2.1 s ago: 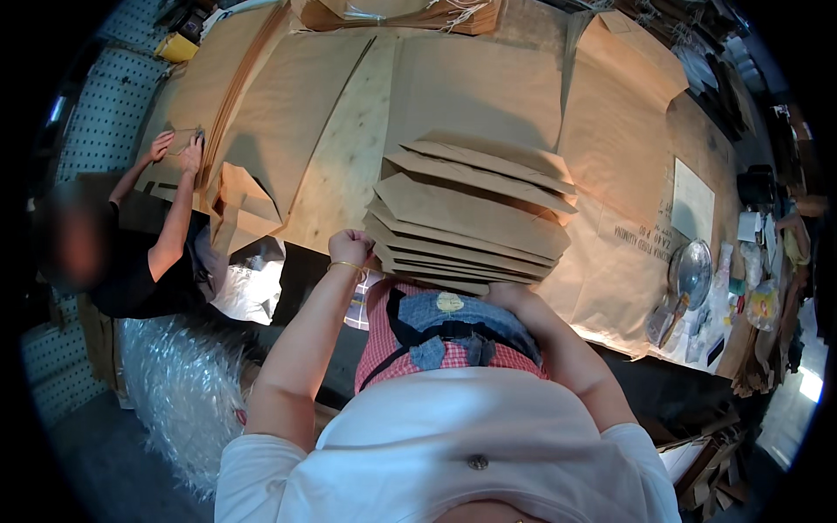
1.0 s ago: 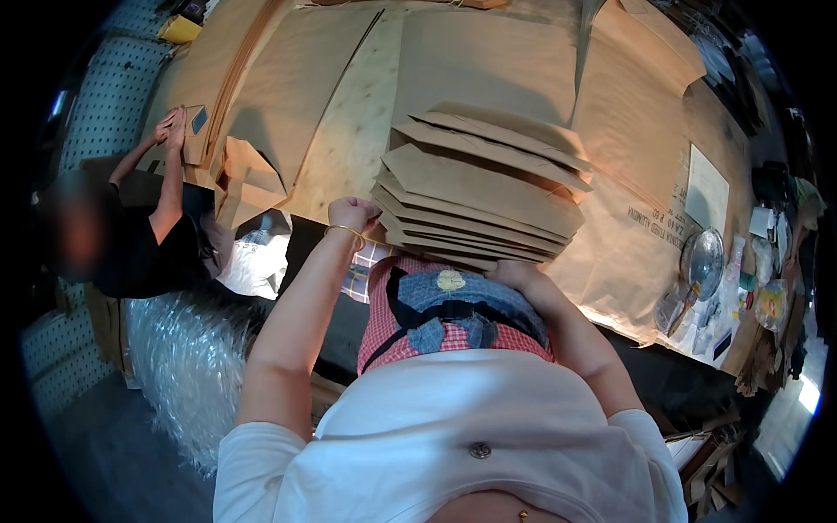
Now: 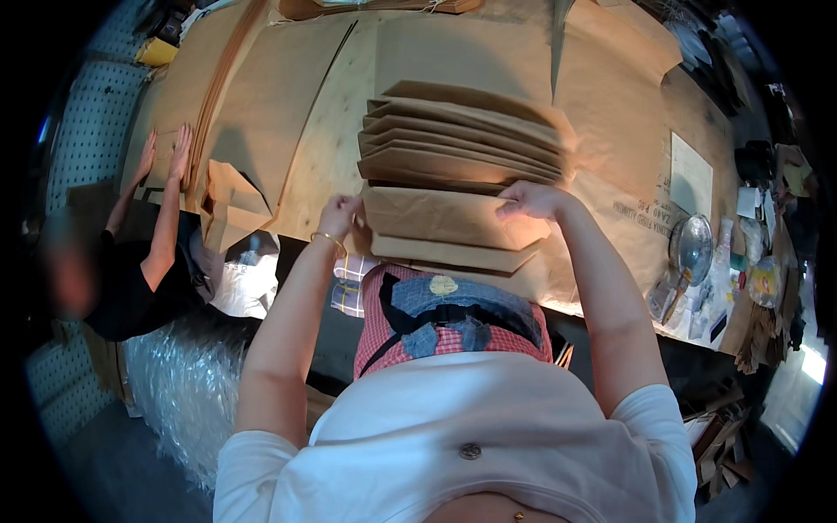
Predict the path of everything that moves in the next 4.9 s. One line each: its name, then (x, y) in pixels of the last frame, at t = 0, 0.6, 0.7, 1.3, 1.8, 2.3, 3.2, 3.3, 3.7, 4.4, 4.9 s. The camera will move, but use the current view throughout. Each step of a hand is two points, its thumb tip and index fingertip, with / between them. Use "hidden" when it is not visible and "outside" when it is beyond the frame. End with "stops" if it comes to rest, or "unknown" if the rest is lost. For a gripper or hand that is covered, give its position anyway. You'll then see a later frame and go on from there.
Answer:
left hand: (357, 195)/(358, 199) (360, 190)/(366, 192) (355, 155)/(365, 157) (369, 221)/(370, 222) (358, 127)/(369, 132) (369, 203)/(373, 211) (369, 213)/(366, 219) (368, 217)/(367, 222) (361, 128)/(369, 130) (367, 207)/(373, 208) (363, 128)/(369, 129)
right hand: (497, 223)/(498, 222) (522, 287)/(529, 276) (490, 292)/(493, 271) (520, 244)/(524, 238) (485, 254)/(474, 218) (523, 221)/(508, 227) (503, 232)/(515, 223) (517, 247)/(523, 238) (478, 262)/(473, 221) (519, 240)/(523, 232) (477, 251)/(468, 207)

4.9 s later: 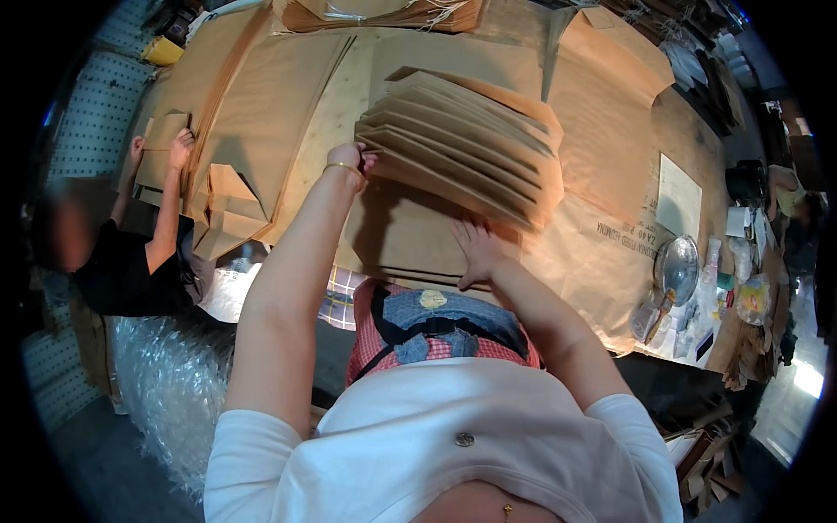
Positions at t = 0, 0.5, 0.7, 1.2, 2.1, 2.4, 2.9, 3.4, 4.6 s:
left hand: (357, 148)/(364, 149) (358, 224)/(361, 229) (352, 220)/(357, 224) (354, 154)/(363, 159) (364, 221)/(363, 223) (355, 207)/(357, 207) (351, 170)/(351, 164) (358, 222)/(365, 223) (353, 193)/(360, 196)
right hand: (462, 270)/(455, 227) (484, 249)/(496, 245) (510, 276)/(517, 272) (467, 270)/(456, 230) (483, 240)/(492, 234) (510, 272)/(519, 266) (472, 250)/(459, 235) (514, 278)/(512, 268) (503, 299)/(508, 283)

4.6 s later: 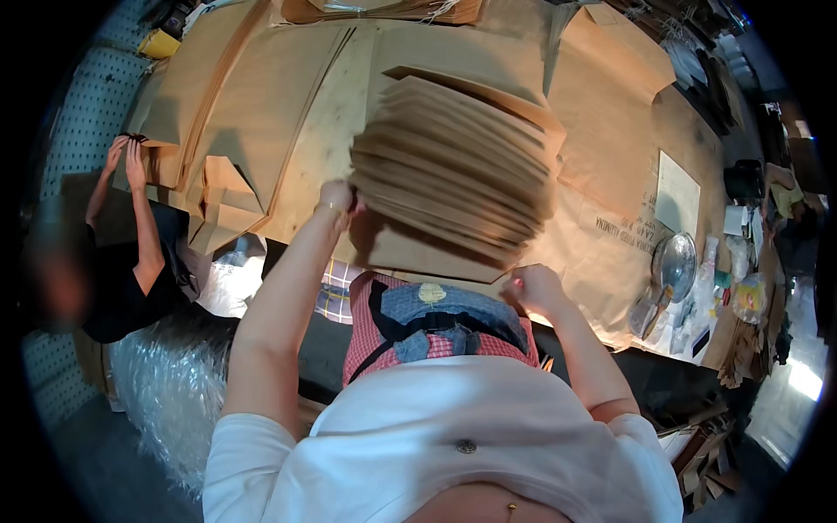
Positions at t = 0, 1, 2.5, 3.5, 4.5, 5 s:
left hand: (350, 184)/(357, 187) (355, 227)/(355, 224) (356, 221)/(362, 222) (365, 230)/(367, 225) (351, 209)/(353, 209) (362, 194)/(369, 195)
right hand: (502, 293)/(507, 276) (469, 237)/(479, 239) (515, 255)/(514, 252) (489, 238)/(494, 226) (480, 235)/(477, 227) (508, 286)/(512, 281)

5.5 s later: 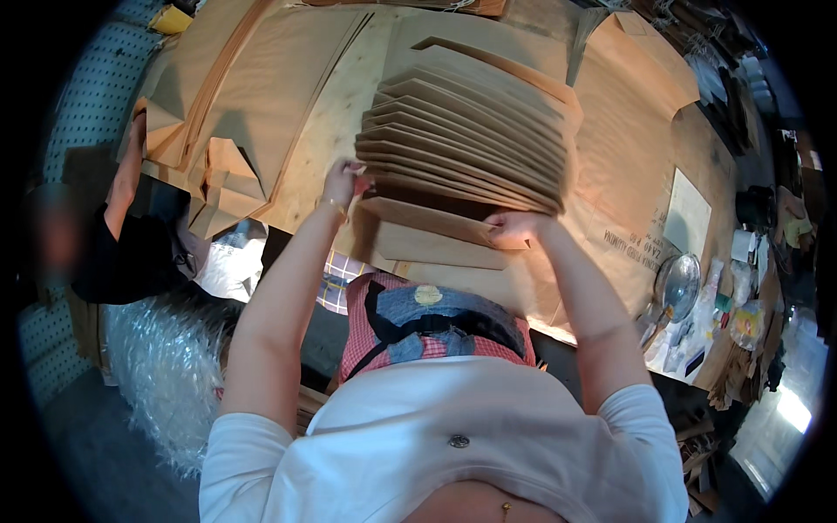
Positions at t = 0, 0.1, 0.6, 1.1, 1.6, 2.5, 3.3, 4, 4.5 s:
stack of brown paper bags: (466, 144) (463, 143) (468, 151) (471, 140) (464, 152) (460, 148) (467, 142) (460, 132) (457, 129)
left hand: (357, 167)/(365, 167) (360, 199)/(365, 198) (366, 179)/(374, 185) (365, 142)/(372, 143) (371, 222)/(373, 223) (355, 212)/(357, 211) (447, 186)/(443, 155) (439, 272)/(446, 235) unknown
right hand: (486, 244)/(480, 230) (491, 235)/(487, 230) (505, 285)/(506, 275) (483, 241)/(479, 226) (519, 233)/(514, 229) (524, 245)/(515, 244) (456, 232)/(460, 221) (481, 151)/(488, 120) (493, 120)/(498, 93)

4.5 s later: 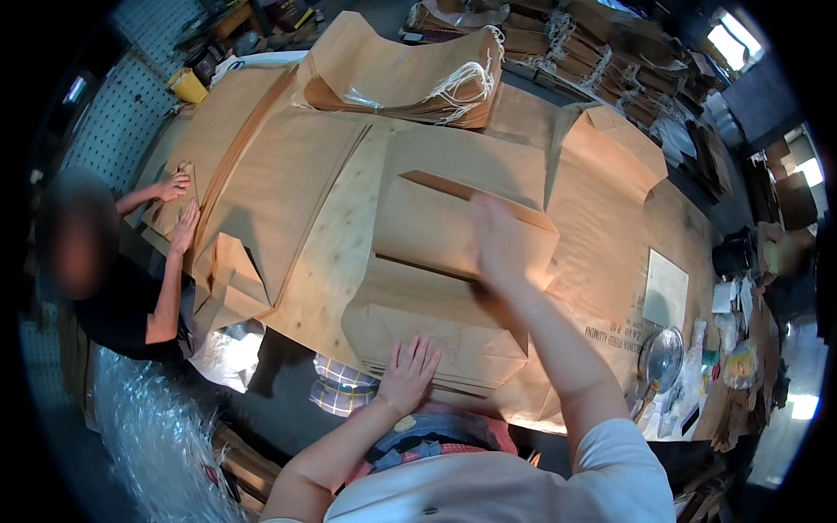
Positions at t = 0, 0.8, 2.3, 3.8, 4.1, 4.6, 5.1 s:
stack of brown paper bags: (454, 254) (449, 246) (449, 257) (453, 253) (446, 257) (450, 269) (493, 292)
right hand: (486, 244)/(491, 220) (493, 263)/(497, 259) (458, 360)/(467, 327) (502, 332)/(526, 318) (496, 306)/(514, 312) (512, 295)/(520, 290) (578, 354)/(608, 319)

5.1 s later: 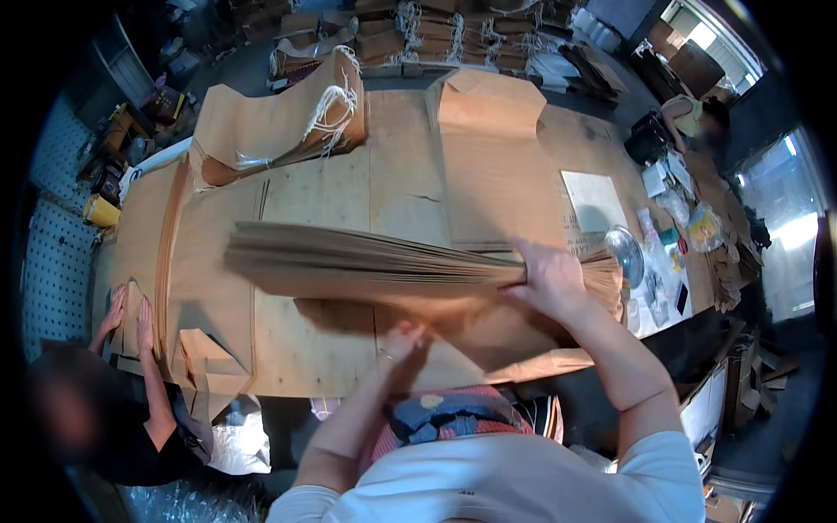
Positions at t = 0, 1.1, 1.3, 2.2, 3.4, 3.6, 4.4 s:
stack of brown paper bags: (418, 275) (422, 305) (426, 303) (388, 300) (447, 317) (473, 336) (668, 372)
left hand: (418, 328)/(413, 330) (317, 321)/(303, 298) (314, 318)/(301, 305) (272, 311)/(262, 300) (494, 332)/(489, 330) (513, 393)/(509, 383) (641, 455)/(695, 417)
right hand: (510, 285)/(519, 241) (516, 300)/(528, 275) (525, 292)/(535, 274) (518, 275)/(518, 250) (479, 346)/(469, 346) (497, 349)/(488, 349) (725, 370)/(716, 363)

